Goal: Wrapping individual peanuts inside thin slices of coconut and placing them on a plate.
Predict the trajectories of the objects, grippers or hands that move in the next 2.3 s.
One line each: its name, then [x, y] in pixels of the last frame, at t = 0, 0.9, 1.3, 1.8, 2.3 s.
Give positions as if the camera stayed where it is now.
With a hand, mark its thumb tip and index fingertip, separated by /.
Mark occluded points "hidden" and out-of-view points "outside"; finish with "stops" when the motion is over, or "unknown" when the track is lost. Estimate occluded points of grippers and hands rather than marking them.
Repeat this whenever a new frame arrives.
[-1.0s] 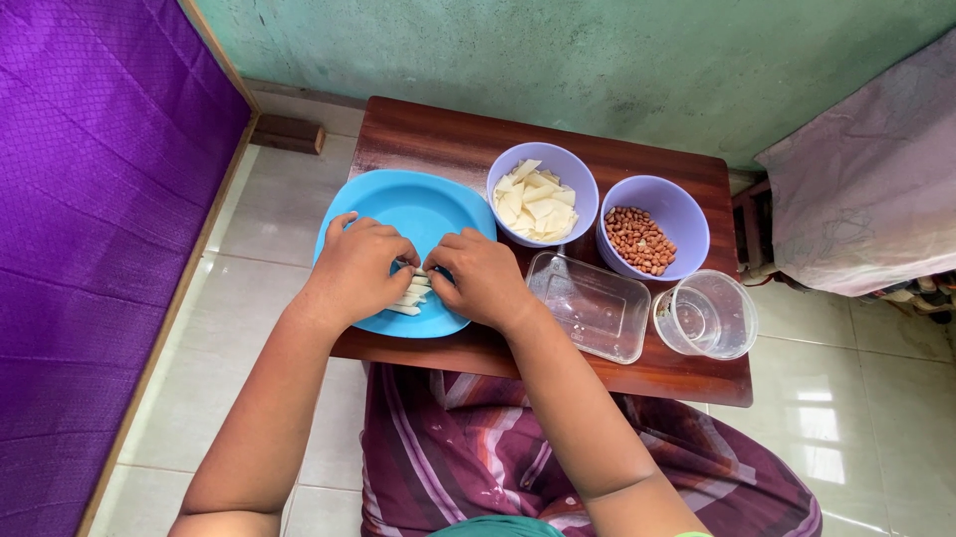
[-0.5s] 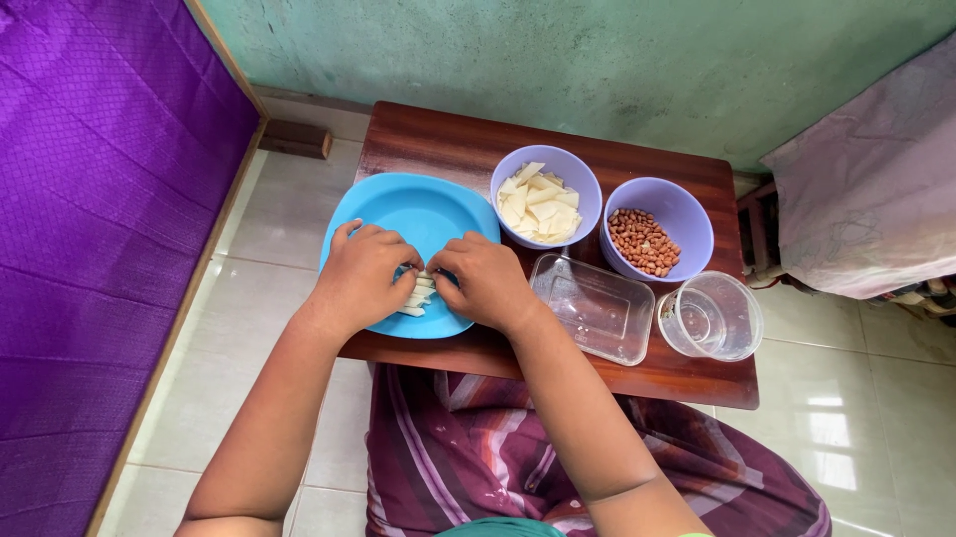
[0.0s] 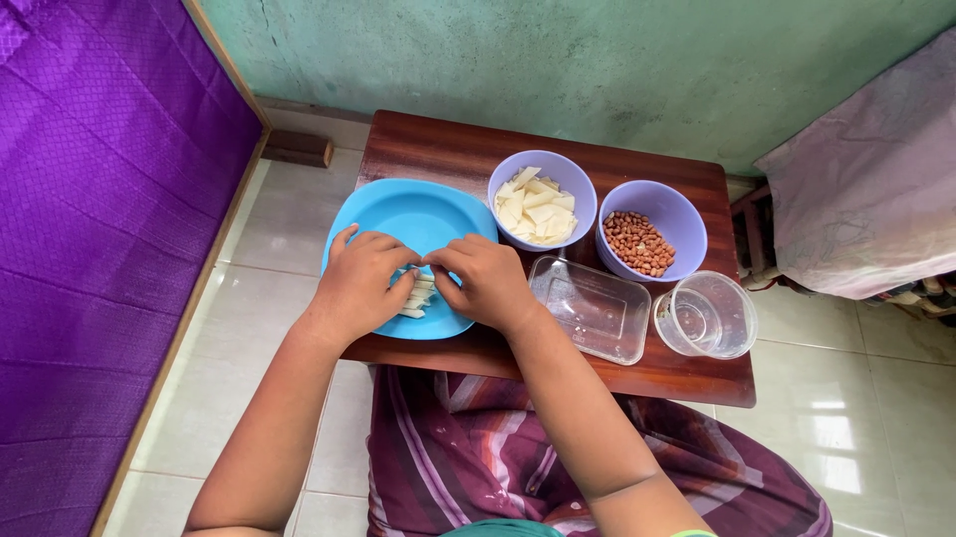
left hand: [408, 273]/[415, 265] [545, 356]/[559, 310] [596, 377]/[590, 289] [591, 368]/[578, 281] [595, 365]/[583, 283]
right hand: [437, 263]/[431, 265] [575, 331]/[570, 328] [597, 345]/[598, 330] [595, 341]/[601, 317] [605, 338]/[608, 318]

